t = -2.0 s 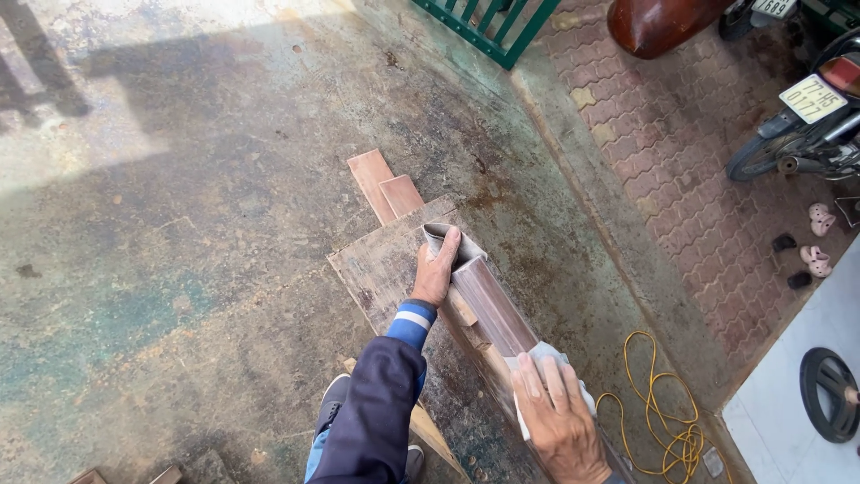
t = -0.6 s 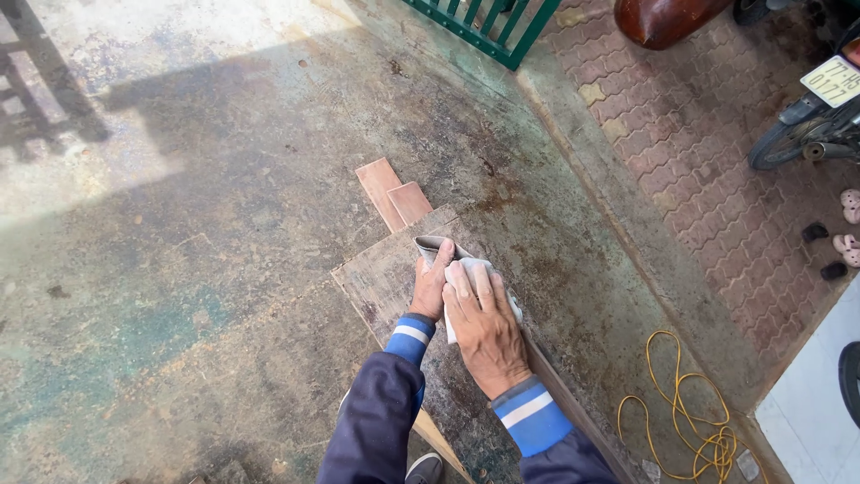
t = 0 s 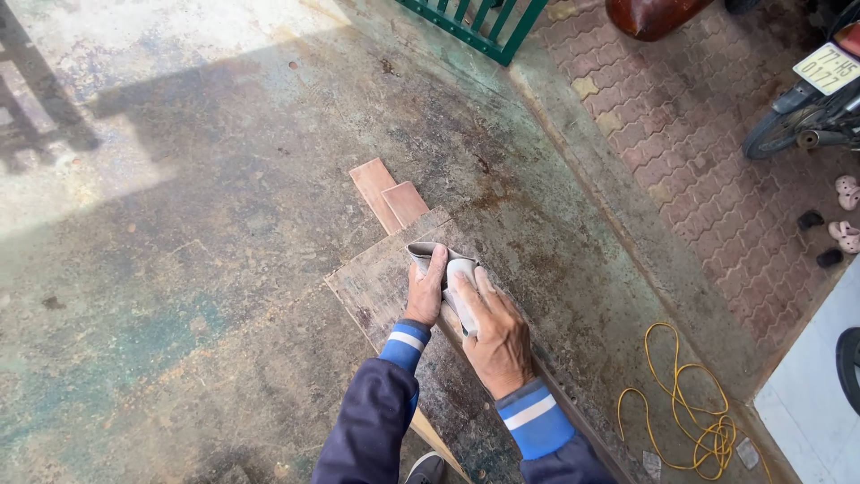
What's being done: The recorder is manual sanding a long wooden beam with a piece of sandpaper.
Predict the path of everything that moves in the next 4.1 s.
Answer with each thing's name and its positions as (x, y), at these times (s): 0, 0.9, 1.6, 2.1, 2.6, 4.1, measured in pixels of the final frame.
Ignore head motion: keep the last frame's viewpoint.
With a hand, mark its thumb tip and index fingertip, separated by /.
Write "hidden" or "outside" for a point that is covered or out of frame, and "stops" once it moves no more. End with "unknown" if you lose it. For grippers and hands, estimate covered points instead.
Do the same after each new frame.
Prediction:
long wooden beam: (544, 376) (520, 366) (580, 429) (589, 458) (587, 454) (504, 348)
folded sandpaper pad: (462, 288) (557, 402) (606, 462) outside (561, 428) (521, 387)
curled sandpaper sheet: (430, 255) (440, 257) (483, 247) (495, 253) (476, 236) (431, 244)
left hand: (442, 249)/(451, 259) (445, 249)/(452, 258) (488, 253)/(474, 252) (490, 263)/(478, 257) (475, 233)/(458, 235) (433, 239)/(445, 242)
right hand: (482, 332)/(467, 284) (550, 419)/(551, 382) outside/(611, 448) outside/(628, 482) (554, 450)/(560, 418) (518, 408)/(511, 372)

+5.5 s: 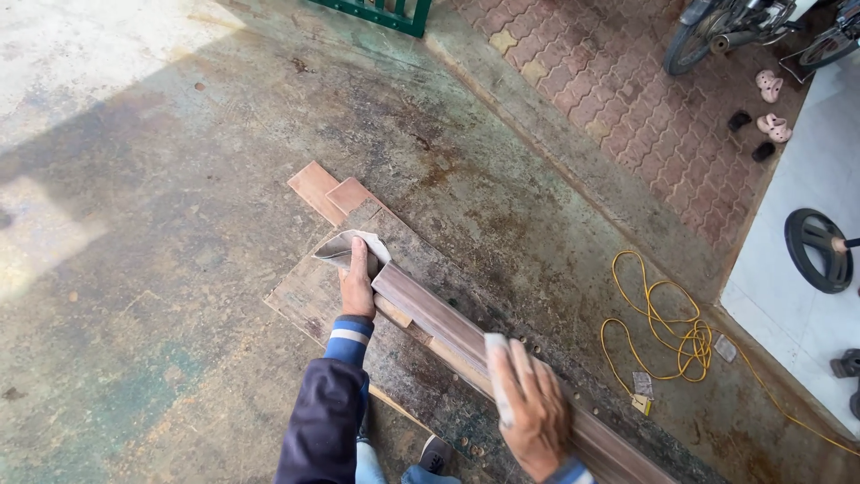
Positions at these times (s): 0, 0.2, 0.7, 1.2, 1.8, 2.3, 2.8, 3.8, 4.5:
long wooden beam: (504, 376) (524, 390) (515, 374) (478, 351) (470, 350) (556, 426) (606, 458) (584, 436) (552, 410)
folded sandpaper pad: (499, 370) (456, 342) (427, 314) (485, 367) (522, 399) (473, 383) (479, 396) outside (629, 483)
curled sandpaper sheet: (352, 249) (351, 249) (359, 251) (359, 251) (361, 249) (338, 248) (494, 319) (482, 293) (495, 297)
left hand: (356, 243)/(365, 235) (356, 244)/(368, 237) (361, 244)/(372, 238) (359, 244)/(370, 239) (362, 243)/(371, 238) (343, 242)/(350, 238) (486, 329)/(475, 313) (475, 303)/(467, 298) (477, 304)/(467, 296)
right hand: (507, 385)/(507, 353) (471, 370)/(458, 334) (435, 342)/(408, 315) (488, 388)/(463, 362) (513, 420)/(500, 390) (482, 397)/(469, 364) (487, 400)/(481, 372) outside outside/(604, 473)

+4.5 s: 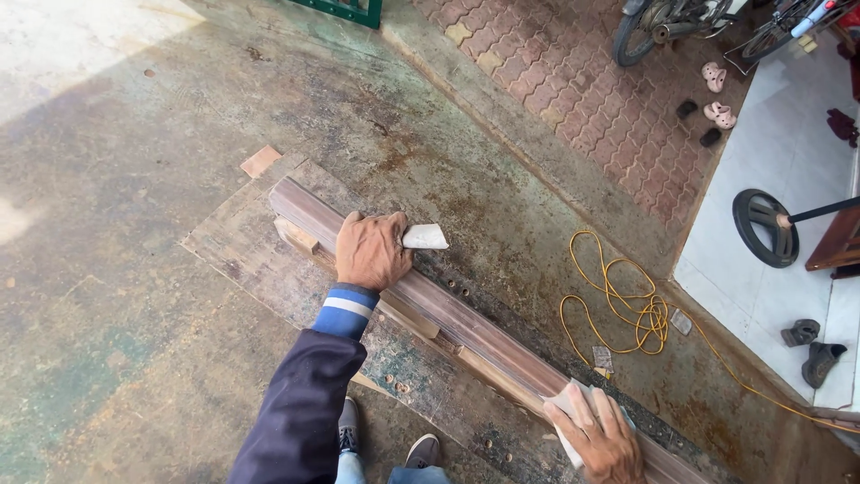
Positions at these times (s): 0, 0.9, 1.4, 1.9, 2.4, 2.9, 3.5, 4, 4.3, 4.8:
long wooden beam: (484, 339) (522, 360) (498, 346) (546, 379) (560, 392) (599, 417) (627, 440) (627, 426) (579, 425) (486, 368)
folded sandpaper pad: (570, 410) (448, 310) (470, 336) (591, 420) (598, 420) (564, 378) (584, 385) (579, 383) (662, 481) (555, 428)
curled sandpaper sheet: (425, 237) (422, 234) (425, 241) (422, 248) (435, 259) (443, 279) (485, 304) (485, 304) (465, 297) (476, 303)
left hand: (408, 244)/(397, 237) (409, 239)/(397, 237) (411, 248)/(401, 241) (413, 253)/(407, 249) (426, 268)/(421, 260) (436, 284)/(433, 276) (477, 307)/(479, 290) (480, 308)/(476, 296) (454, 305)/(456, 289) (458, 309)/(451, 304)
right hand: (557, 426)/(544, 403) (446, 337)/(429, 310) (468, 356)/(450, 328) (577, 427)/(584, 390) (593, 436)/(602, 397) (553, 396)/(575, 368) (580, 402)/(600, 381) (568, 393)/(586, 370) outside/(642, 461) (566, 457)/(542, 437)

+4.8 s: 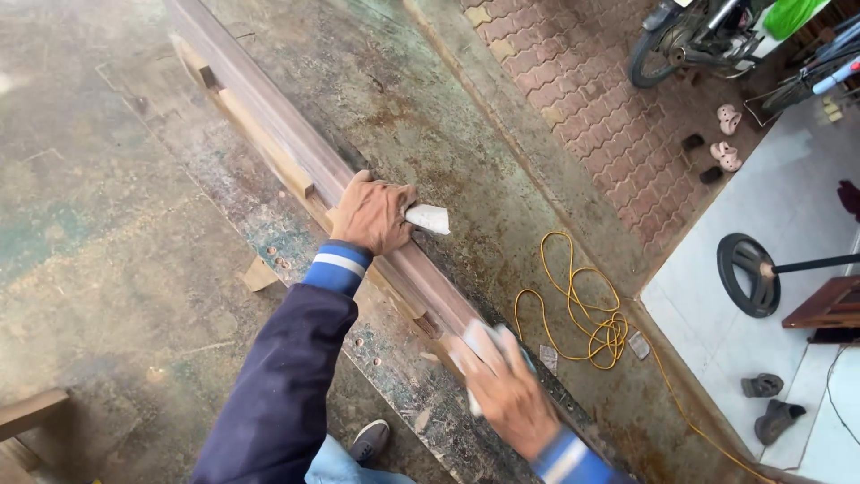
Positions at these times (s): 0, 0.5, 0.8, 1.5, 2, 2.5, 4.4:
long wooden beam: (423, 282) (408, 275) (422, 289) (437, 290) (492, 345) (505, 353) (443, 296)
folded sandpaper pad: (477, 352) (444, 310) (546, 425) (531, 411) (543, 399) (441, 290) (561, 433)
curled sandpaper sheet: (427, 218) (419, 219) (422, 222) (424, 222) (399, 203) (397, 195) (553, 430)
left hand: (408, 220)/(402, 212) (400, 223)/(397, 214) (404, 224)/(398, 217) (410, 223)/(403, 211) (381, 209)/(387, 194) (388, 193)/(386, 183) (534, 415)/(574, 388)
right hand: (481, 381)/(462, 357) (453, 350)/(436, 330) (531, 450)/(521, 424) (521, 426)/(514, 396) (529, 408)/(521, 388) (434, 316)/(433, 288) (576, 430)/(583, 404)

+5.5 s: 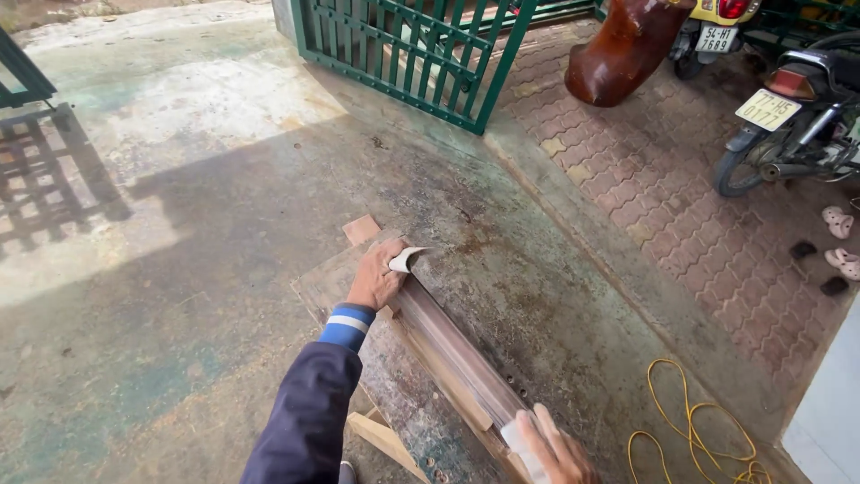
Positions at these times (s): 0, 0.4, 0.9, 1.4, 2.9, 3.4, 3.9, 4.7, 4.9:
long wooden beam: (477, 376) (460, 357) (492, 391) (485, 372) hidden outside outside outside outside
folded sandpaper pad: (541, 471) (477, 394) (406, 317) (432, 345) (572, 480) outside outside outside outside
curled sandpaper sheet: (406, 258) (408, 242) (395, 244) (377, 239) hidden outside hidden hidden hidden
left hand: (412, 264)/(413, 253) (409, 238)/(403, 256) (396, 239)/(403, 234) (383, 236)/(402, 250) unknown

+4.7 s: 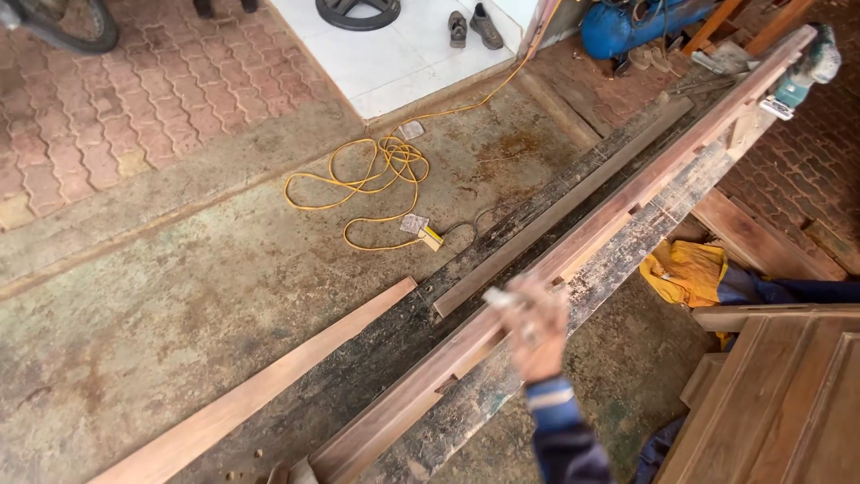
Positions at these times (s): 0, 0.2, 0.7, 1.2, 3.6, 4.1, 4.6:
long wooden beam: (580, 252) (578, 254) (574, 260) (587, 239) (605, 221) (600, 212) (602, 205)
folded sandpaper pad: (508, 298) (532, 289) (505, 317) (491, 300) (603, 268) (545, 262) (530, 262)
curled sandpaper sheet: hidden hidden (329, 482) (322, 455) (370, 431) stops
right hand: (522, 303)/(517, 286) (515, 315)/(511, 304) (482, 325)/(489, 312) (477, 319)/(482, 302) (583, 272)/(595, 258) (531, 264)/(528, 256) (518, 284)/(512, 271)

